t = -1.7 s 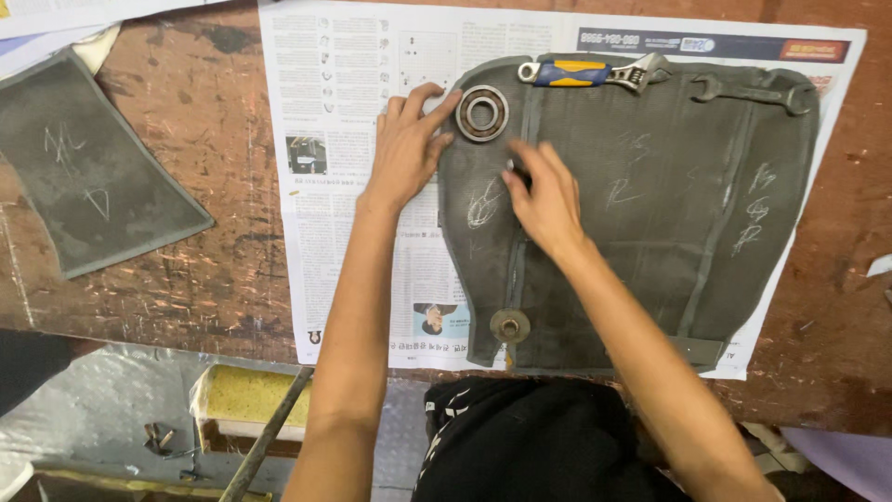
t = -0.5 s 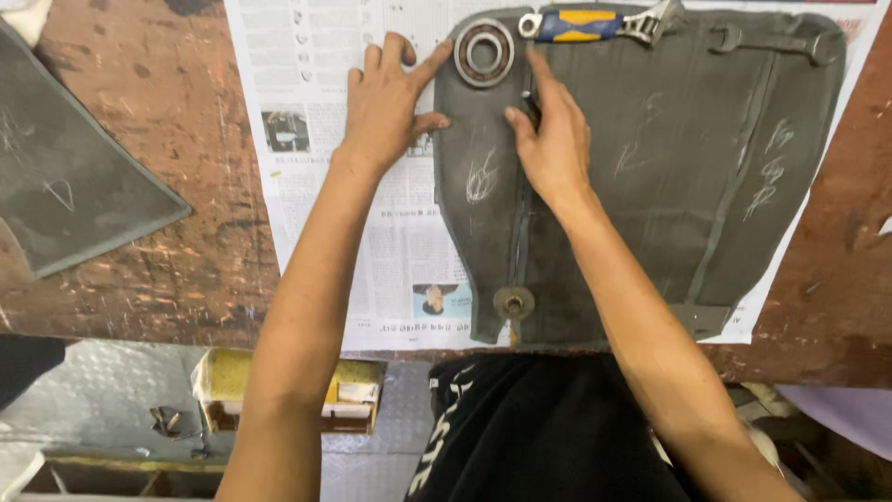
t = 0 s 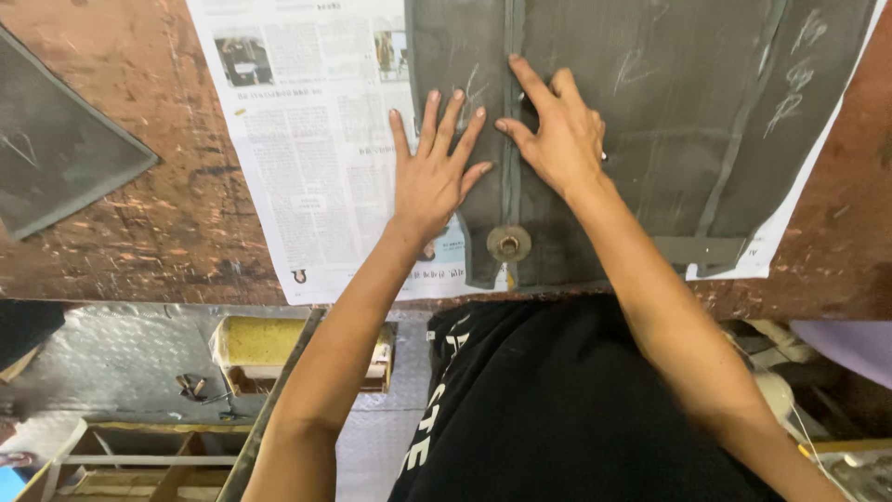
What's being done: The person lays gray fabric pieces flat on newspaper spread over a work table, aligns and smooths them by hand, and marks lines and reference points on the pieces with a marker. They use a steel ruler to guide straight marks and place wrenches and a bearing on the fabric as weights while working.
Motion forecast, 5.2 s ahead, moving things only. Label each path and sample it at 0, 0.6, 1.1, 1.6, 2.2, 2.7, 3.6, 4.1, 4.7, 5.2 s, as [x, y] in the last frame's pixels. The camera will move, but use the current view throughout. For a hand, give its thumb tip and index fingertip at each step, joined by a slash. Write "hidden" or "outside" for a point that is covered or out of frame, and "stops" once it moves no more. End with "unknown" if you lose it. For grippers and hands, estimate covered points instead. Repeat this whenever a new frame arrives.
black marker pen: [557, 123] [565, 189] [541, 258] [544, 258] [567, 268] [602, 274] [754, 241] [789, 207] [864, 70] [793, 66]
left hand: [492, 167]/[484, 110] [503, 208]/[502, 162] [506, 205]/[516, 164] [507, 204]/[517, 163] [519, 217]/[521, 172] [526, 268]/[530, 195] [751, 250]/[750, 217] [747, 199]/[727, 181] [704, 174]/[693, 155] [642, 34]/outside
right hand: [499, 126]/[516, 56] [518, 187]/[526, 132] [508, 254]/[501, 225] [517, 260]/[502, 241] [529, 269]/[527, 232] [577, 271]/[580, 240] [741, 260]/[743, 222] [823, 231]/[811, 206] outside/[868, 44] [784, 51]/[768, 55]

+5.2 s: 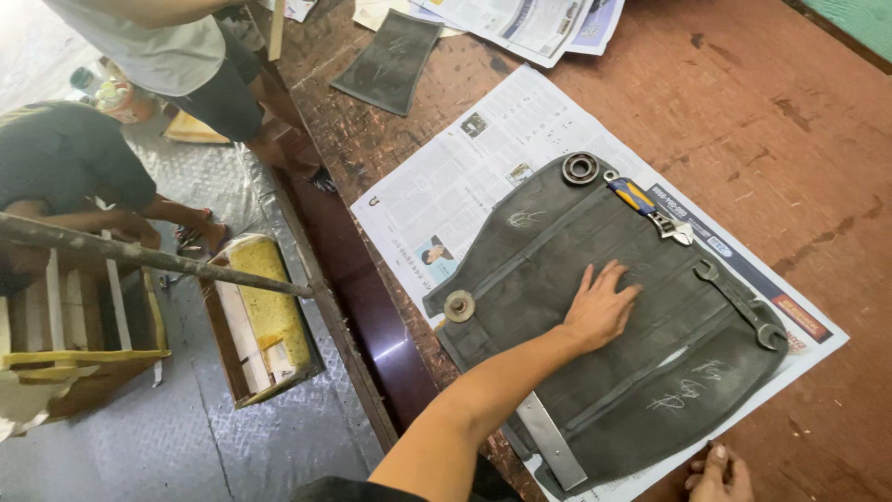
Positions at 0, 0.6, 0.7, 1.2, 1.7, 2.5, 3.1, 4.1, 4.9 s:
black marker pen: [722, 466] [729, 484] [730, 485] [735, 486] [734, 485] [744, 463] [786, 408] [802, 313] [822, 338]
left hand: [633, 309]/[642, 286] [672, 317]/[680, 285] [672, 319]/[679, 287] [679, 328]/[686, 290] [675, 322]/[685, 290] [669, 328]/[684, 297] [694, 359]/[719, 328] [712, 370]/[736, 353] [702, 351]/[751, 335]
right hand: [720, 445]/[712, 444] [721, 471]/[720, 464] [721, 473]/[720, 467] [737, 478]/[724, 466] [737, 467]/[723, 457] [742, 465]/[743, 446] [773, 411]/[787, 396] [757, 329]/[774, 323] [790, 331]/[798, 318]

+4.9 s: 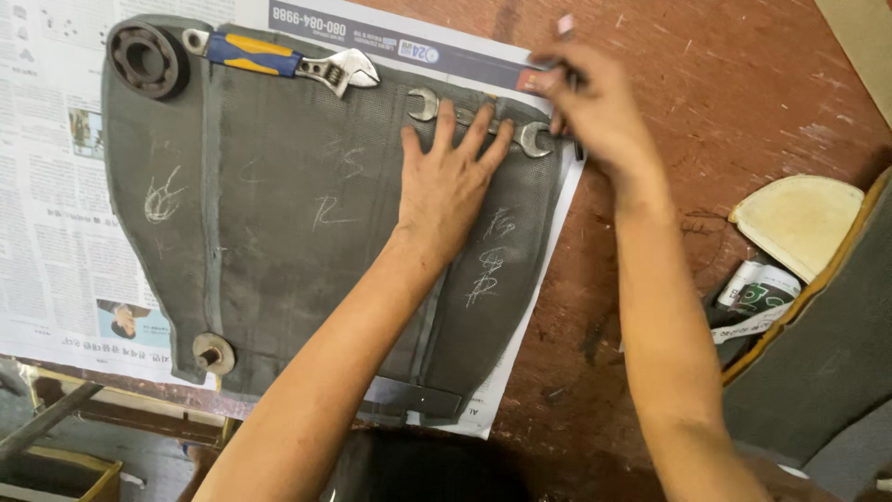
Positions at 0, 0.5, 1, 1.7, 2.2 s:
black marker pen: [571, 70] [642, 59] [525, 49] [572, 76] [579, 79]
left hand: [472, 176]/[506, 120] [471, 184]/[508, 117] [472, 194]/[511, 119] [468, 185]/[509, 120] [469, 179]/[495, 104]
right hand: [538, 87]/[539, 58] [590, 71]/[569, 56] [489, 65]/[473, 64] [537, 90]/[523, 87] [542, 89]/[528, 84]

